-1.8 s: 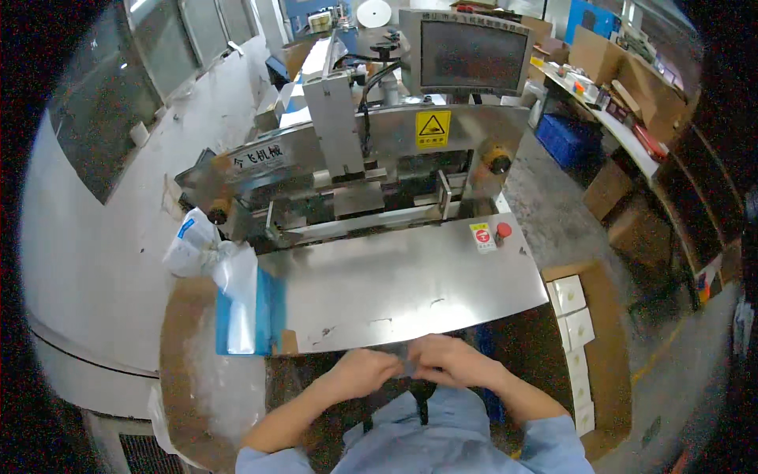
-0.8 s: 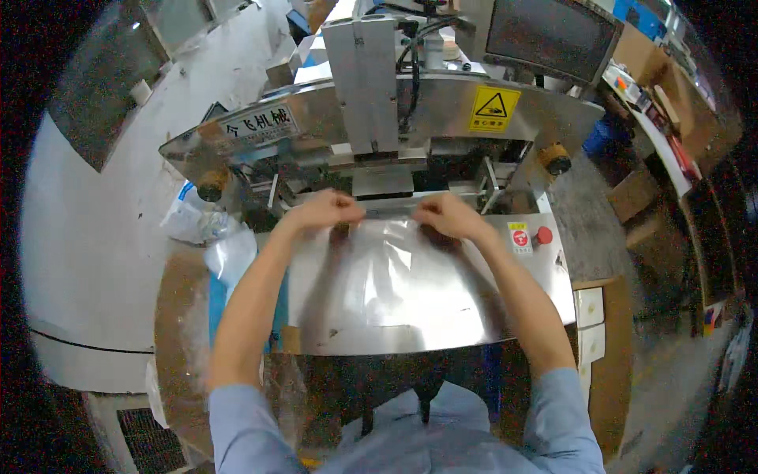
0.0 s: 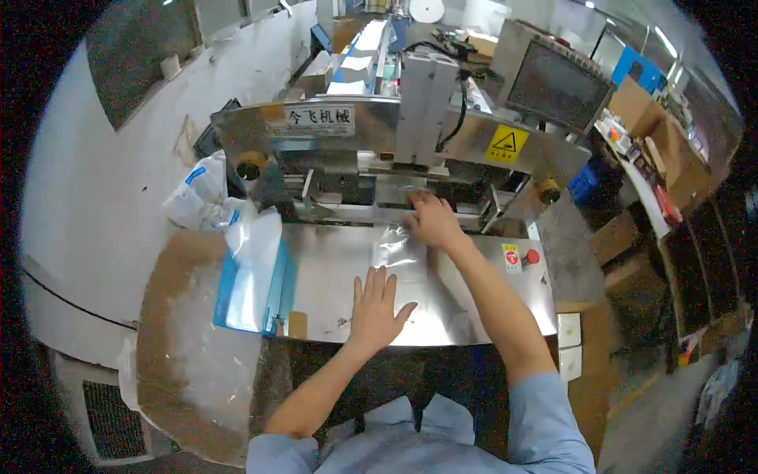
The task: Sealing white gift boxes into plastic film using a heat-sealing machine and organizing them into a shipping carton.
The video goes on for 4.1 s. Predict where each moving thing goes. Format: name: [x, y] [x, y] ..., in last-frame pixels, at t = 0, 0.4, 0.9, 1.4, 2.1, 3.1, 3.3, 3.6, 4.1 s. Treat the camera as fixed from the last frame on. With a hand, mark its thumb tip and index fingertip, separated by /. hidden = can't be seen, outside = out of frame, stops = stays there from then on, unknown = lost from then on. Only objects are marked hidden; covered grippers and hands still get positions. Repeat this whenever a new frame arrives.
white square pack with gold logo: hidden hidden hidden [397, 241] [401, 240] [573, 349] [585, 400] [563, 404] [572, 392]
left hand: [415, 306]/[393, 276] [411, 305]/[389, 279] [396, 295]/[361, 267] [392, 294]/[358, 267] [389, 246]/[378, 234] [393, 234]/[380, 226] [392, 226]/[372, 223] [374, 222]/[352, 226] [255, 238]/[267, 234]
right hand: [411, 220]/[415, 197] [409, 214]/[416, 191] [411, 201]/[415, 194] [441, 245]/[447, 226] [417, 244]/[428, 229] [576, 360]/[576, 353] [589, 407]/[587, 407] [569, 411]/[560, 415] [559, 401]/[559, 402]

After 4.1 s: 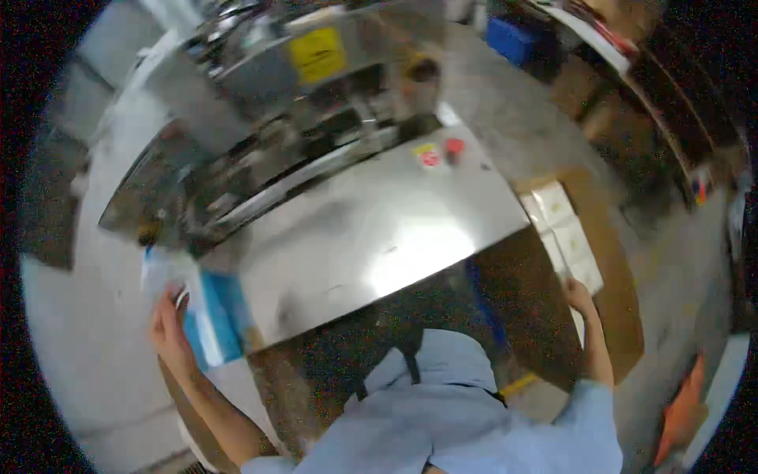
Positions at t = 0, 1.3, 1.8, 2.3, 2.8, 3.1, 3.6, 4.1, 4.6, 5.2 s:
clear plastic bag: hidden [327, 317] [364, 326] [386, 363] [310, 228] [302, 208] [294, 203] [301, 199] [302, 201] hidden
left hand: [176, 291]/[187, 278] [313, 321]/[315, 311] [360, 343]/[353, 329] [349, 369]/[350, 364] [280, 211]/[282, 215] [267, 193]/[266, 202] [283, 191]/[261, 178] [349, 267]/[322, 249] [345, 268]/[312, 248] [313, 271]/[272, 263]
right hand: [577, 287]/[578, 287] [348, 319]/[338, 291] [386, 340]/[388, 332] [427, 346]/[424, 341] [339, 187]/[343, 185] [323, 168]/[327, 167] [304, 187]/[298, 162] [304, 177]/[302, 150] [292, 171]/[300, 149] [302, 170]/[309, 147]

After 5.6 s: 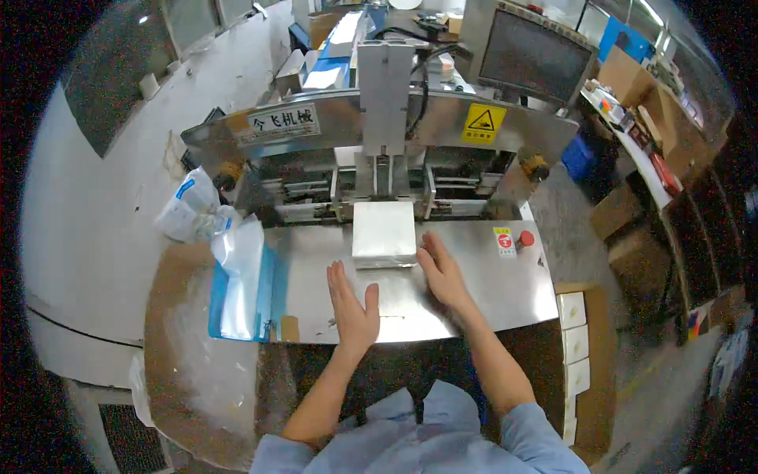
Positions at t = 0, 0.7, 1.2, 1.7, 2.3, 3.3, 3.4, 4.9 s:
white square pack with gold logo: [384, 233] [392, 248] [457, 307] [595, 379] [572, 377] stops
clear plastic bag: hidden hidden hidden hidden hidden [240, 254] [239, 252] [411, 344]
left hand: [376, 287]/[343, 265] [367, 266]/[372, 259] [440, 296]/[435, 270] [376, 207]/[362, 207] [353, 220]/[345, 221] [221, 244]/[218, 242] [224, 242]/[222, 238] [378, 350]/[373, 342]
right hand: [424, 253]/[432, 235] [410, 282]/[416, 239] [471, 314]/[478, 291] [595, 393]/[588, 396] [541, 403]/[540, 413] [509, 322]/[512, 301] [505, 321]/[510, 297] [449, 340]/[449, 338]

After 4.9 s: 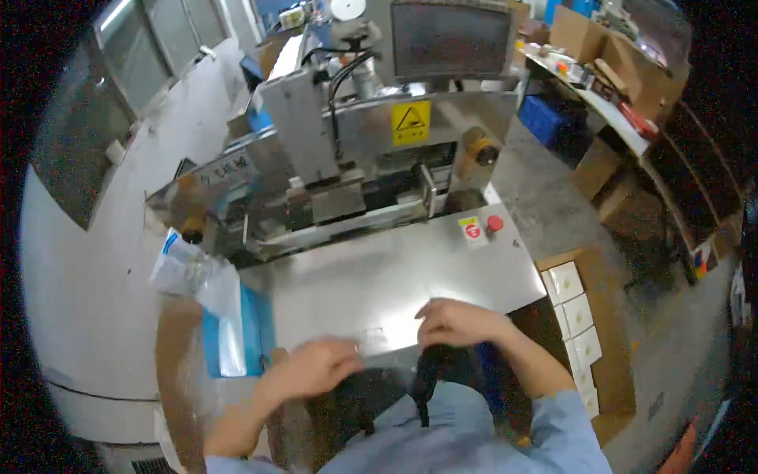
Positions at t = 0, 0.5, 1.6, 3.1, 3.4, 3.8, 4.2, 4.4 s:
clear plastic bag: [391, 355] [359, 297] [349, 245] hidden hidden hidden hidden hidden
white square pack with gold logo: hidden hidden hidden [346, 255] [347, 254] [351, 263] [386, 298] [442, 304]
left hand: [359, 368]/[354, 360] [328, 272]/[324, 275] [377, 315]/[352, 293] [349, 307]/[314, 290] [337, 276]/[309, 265] [338, 288]/[335, 274] [362, 304]/[365, 284] [405, 282]/[402, 270]
right hand: [428, 345]/[430, 342] [390, 259]/[392, 261] [360, 226]/[358, 204] [388, 252]/[393, 235] [377, 249]/[388, 231] [377, 285]/[376, 247] [408, 339]/[412, 298] [463, 308]/[459, 297]

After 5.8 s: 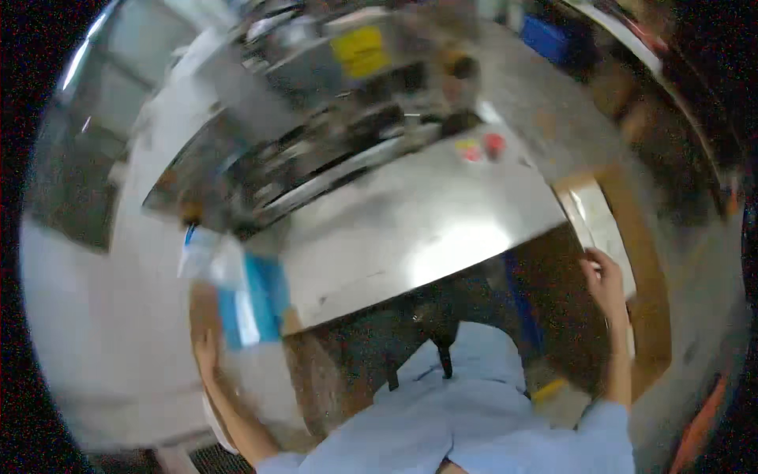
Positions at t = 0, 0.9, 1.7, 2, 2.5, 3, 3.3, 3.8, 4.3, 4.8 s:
clear plastic bag: hidden [390, 275] [427, 287] [435, 287] [438, 286] [407, 287] [424, 296] [415, 285] [393, 317] [382, 272]
left hand: [222, 309]/[225, 305] [369, 283]/[368, 267] [200, 266]/[203, 264] [186, 277]/[192, 276] [208, 247]/[212, 246] [359, 290]/[327, 251] [404, 290]/[404, 290] [398, 301]/[400, 292] [361, 332]/[359, 329] [347, 263]/[347, 263]
right hand: [593, 267]/[595, 258] [400, 281]/[395, 248] [465, 246]/[465, 245] [473, 248]/[472, 246] [479, 250]/[477, 248] [445, 267]/[442, 263] [442, 264]/[439, 257] [442, 285]/[441, 279] [445, 311]/[445, 303] [417, 242]/[421, 241]

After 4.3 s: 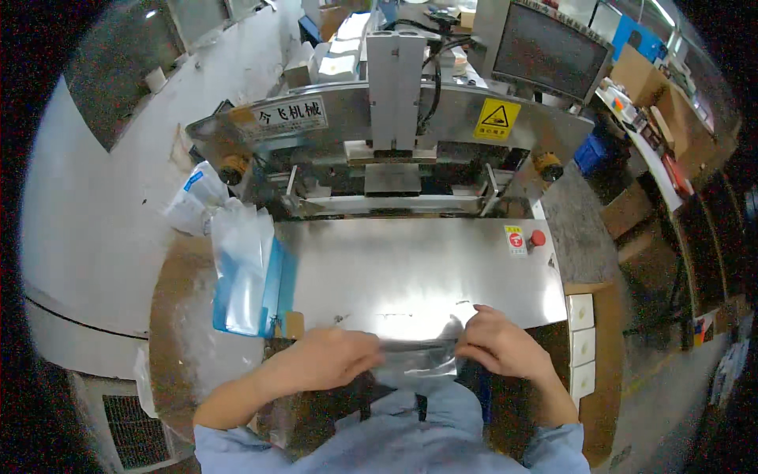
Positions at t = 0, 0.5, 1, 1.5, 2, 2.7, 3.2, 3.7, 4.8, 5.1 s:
clear plastic bag: [417, 355] [401, 308] [393, 206] [392, 227] [397, 227] hidden hidden hidden hidden hidden
white square pack with gold logo: hidden hidden hidden hidden hidden [395, 230] [395, 230] [396, 226] [557, 440] [559, 431]
left hand: [382, 363]/[376, 359] [370, 288]/[367, 287] [381, 187]/[365, 181] [412, 302]/[392, 273] [409, 301]/[389, 278] [388, 295]/[357, 269] [389, 295]/[362, 269] [384, 226]/[372, 223] [370, 201]/[364, 197] [310, 203]/[298, 191]
right hand: [465, 362]/[467, 354] [446, 292]/[446, 291] [424, 187]/[428, 183] [401, 212]/[407, 186] [402, 203]/[411, 183] [399, 188]/[416, 190] [436, 245]/[444, 228] [414, 222]/[427, 207] [567, 449]/[573, 436] [557, 429]/[559, 419]

